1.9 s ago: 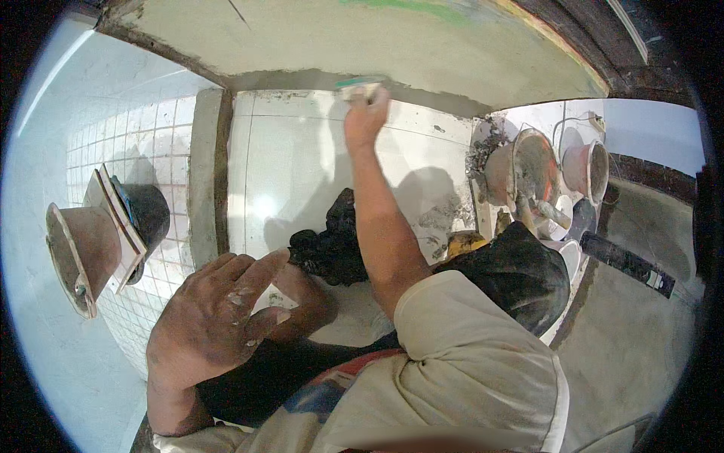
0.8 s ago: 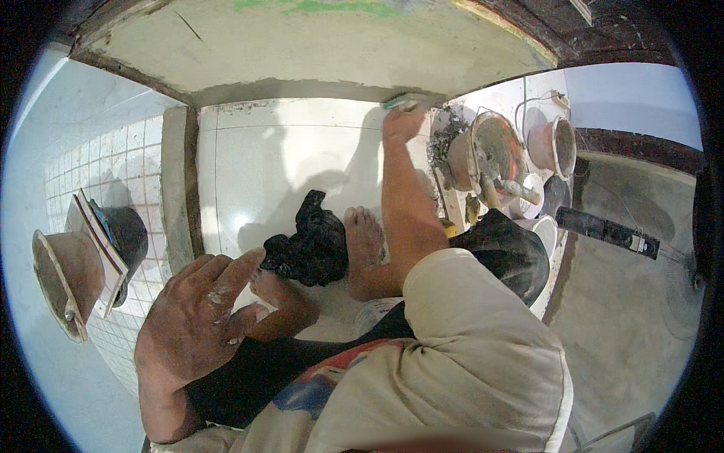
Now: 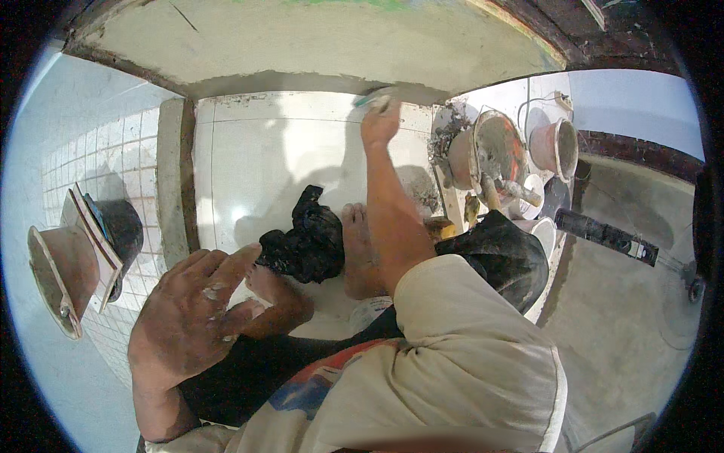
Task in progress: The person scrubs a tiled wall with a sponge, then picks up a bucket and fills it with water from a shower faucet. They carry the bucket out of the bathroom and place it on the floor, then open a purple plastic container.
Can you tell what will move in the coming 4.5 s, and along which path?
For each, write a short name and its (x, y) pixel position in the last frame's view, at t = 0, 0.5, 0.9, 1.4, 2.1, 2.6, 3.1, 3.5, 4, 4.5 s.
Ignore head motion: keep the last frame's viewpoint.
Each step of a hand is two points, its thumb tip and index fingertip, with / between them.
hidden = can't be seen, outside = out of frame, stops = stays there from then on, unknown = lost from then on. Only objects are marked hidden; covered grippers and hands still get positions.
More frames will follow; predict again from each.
scrub brush with green bristles: (374, 99) (371, 98) (351, 103) (288, 95) (416, 128) (480, 139) (471, 159) (471, 159) hidden hidden
left hand: (253, 314)/(252, 248) (257, 317)/(256, 250) (250, 311)/(246, 251) (248, 320)/(235, 261) (264, 315)/(257, 271) (273, 282)/(274, 246) (226, 341)/(221, 315) (207, 433)/(195, 383) unknown
right hand: (379, 100)/(388, 96) (371, 98)/(390, 93) (357, 104)/(366, 102) (288, 99)/(306, 89) (424, 129)/(416, 122) (486, 147)/(484, 138) (448, 195)/(452, 188) (538, 418)/(566, 347) unknown

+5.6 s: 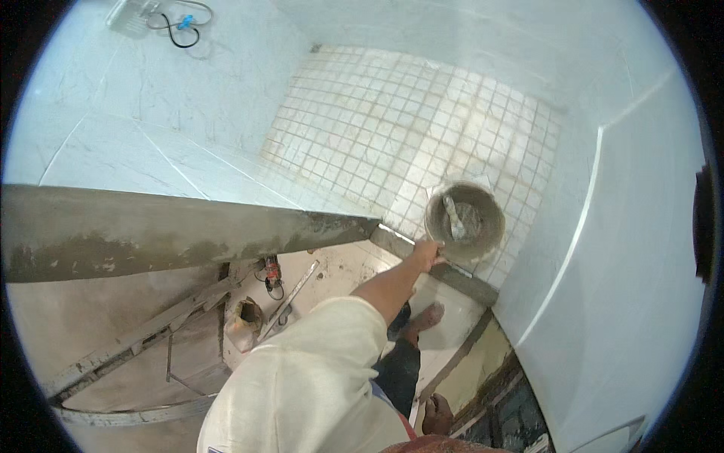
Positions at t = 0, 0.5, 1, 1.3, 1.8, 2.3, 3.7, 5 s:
small tan bucket with putty knife: (465, 222) (460, 217) (404, 181) (387, 168) (387, 174) stops
stack of white grid-pattern tiles: (464, 221) (464, 221) (464, 221) (464, 221) (460, 216) (461, 217) (439, 242) (343, 342)
left hand: (443, 241)/(441, 243) (439, 247)/(436, 245) (391, 213)/(393, 212) (381, 190)/(385, 190) (383, 194)/(387, 195) (436, 229)/(423, 222) (415, 254)/(414, 252) (304, 353)/(310, 333)
right hand: (431, 400)/(436, 396) (446, 375)/(450, 368) (451, 371)/(452, 366) (478, 300)/(481, 301) (494, 221)/(502, 225) (495, 218)/(504, 231) (485, 263)/(489, 271) (392, 344)/(387, 332)

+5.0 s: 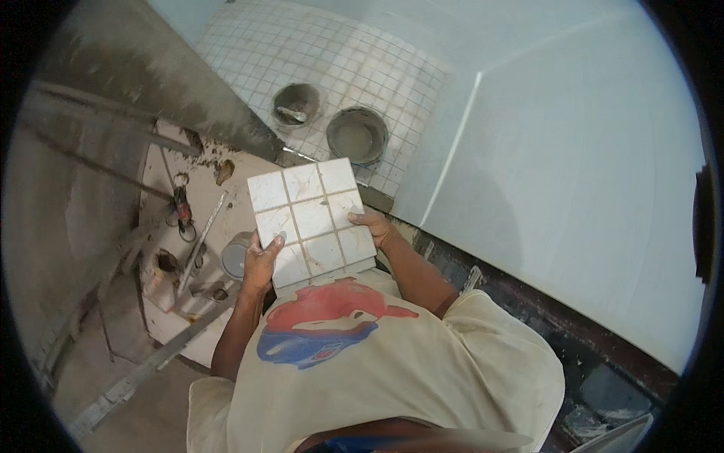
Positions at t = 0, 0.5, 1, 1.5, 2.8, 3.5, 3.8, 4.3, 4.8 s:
stack of white grid-pattern tiles: (311, 221) (331, 238) (460, 142) (416, 62) (138, 336) (152, 389) (182, 417) (250, 440) outside
left hand: (281, 239)/(276, 224) (240, 215)/(259, 213) (268, 220)/(271, 219) (248, 215)/(246, 220) (183, 373)/(178, 336) (189, 404)/(187, 395) outside (346, 391)/(337, 388) (376, 395)/(365, 392)
right hand: (349, 217)/(335, 216) (368, 249)/(370, 229) (468, 158)/(469, 155) (434, 86)/(433, 81) (127, 342)/(124, 336) (142, 397)/(138, 393) (171, 419)/(171, 418) outside outside

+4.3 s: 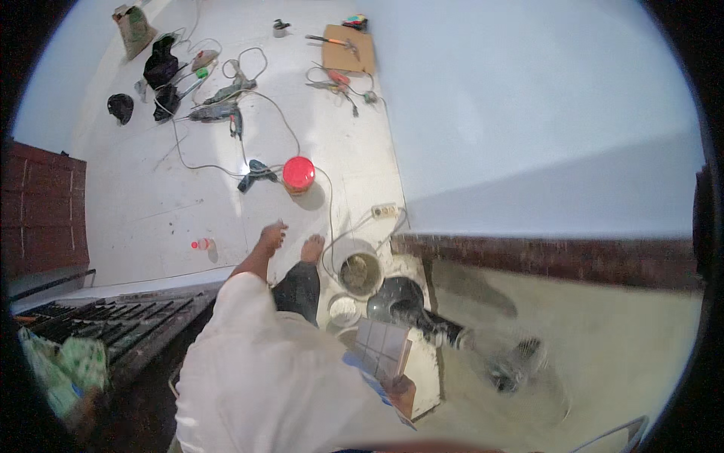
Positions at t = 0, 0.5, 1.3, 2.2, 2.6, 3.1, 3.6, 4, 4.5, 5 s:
stack of white grid-pattern tiles: (380, 350) (460, 147) (386, 85) (343, 50) (348, 54) (345, 51) (344, 31) hidden hidden hidden
left hand: (278, 221)/(286, 229) (239, 204)/(249, 215) (308, 82)/(320, 88) (300, 58)/(319, 65) (300, 49)/(319, 58) (303, 67)/(318, 65) (305, 81)/(322, 80) (365, 161)/(368, 164) (376, 211)/(375, 202) (390, 238)/(385, 230)
right hand: (383, 382)/(390, 380) (471, 161)/(471, 158) (396, 83)/(396, 86) (352, 52)/(351, 56) (352, 58)/(347, 63) (350, 64)/(349, 69) (350, 38)/(352, 41) (340, 31)/(341, 34) (296, 58)/(296, 60) (255, 146)/(256, 143)

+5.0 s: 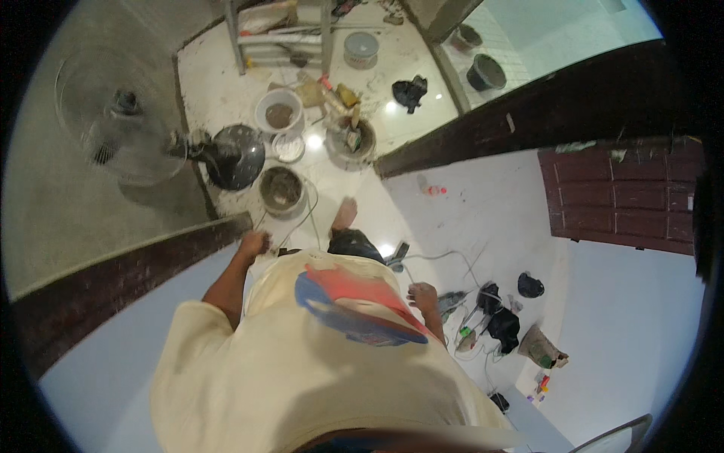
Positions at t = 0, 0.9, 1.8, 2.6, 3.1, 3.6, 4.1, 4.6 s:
black bucket with blue handle: (485, 74) (485, 74) (485, 74) (485, 74) (489, 75) (529, 49) (558, 15) outside
left hand: (265, 229)/(270, 236) (258, 157)/(265, 168) (357, 19)/(351, 32) (371, 20)/(363, 29) (392, 10)/(383, 18) (439, 18)/(432, 23) (524, 22)/(513, 26) outside/(521, 1)
right hand: (408, 287)/(407, 289) (407, 90)/(410, 91) (450, 119)/(446, 119) (472, 88)/(473, 95) (491, 92)/(485, 93) (534, 56)/(532, 57) (553, 14)/(551, 17) outside

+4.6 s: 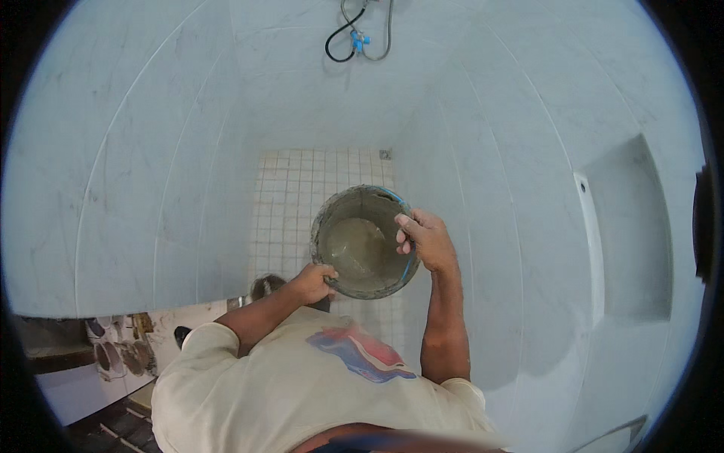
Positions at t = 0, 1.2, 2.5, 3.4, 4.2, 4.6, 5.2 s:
black bucket with blue handle: (364, 242) (350, 99) (343, 101) (348, 106) (349, 105) (348, 108) (342, 101)
chrome lever of the blue faucet: (363, 40) (364, 49) (371, 53) stops
left hand: (333, 271)/(340, 267) (340, 128)/(340, 130) (340, 127)/(340, 130) (345, 136)/(341, 137) (353, 138)/(348, 138) (351, 150)/(345, 143) (347, 135)/(341, 133)
right hand: (401, 219)/(400, 228) (366, 57)/(366, 52) (348, 98)/(355, 92) (355, 106)/(352, 101) (360, 104)/(350, 107) (359, 110)/(354, 109) (345, 102)/(349, 101)

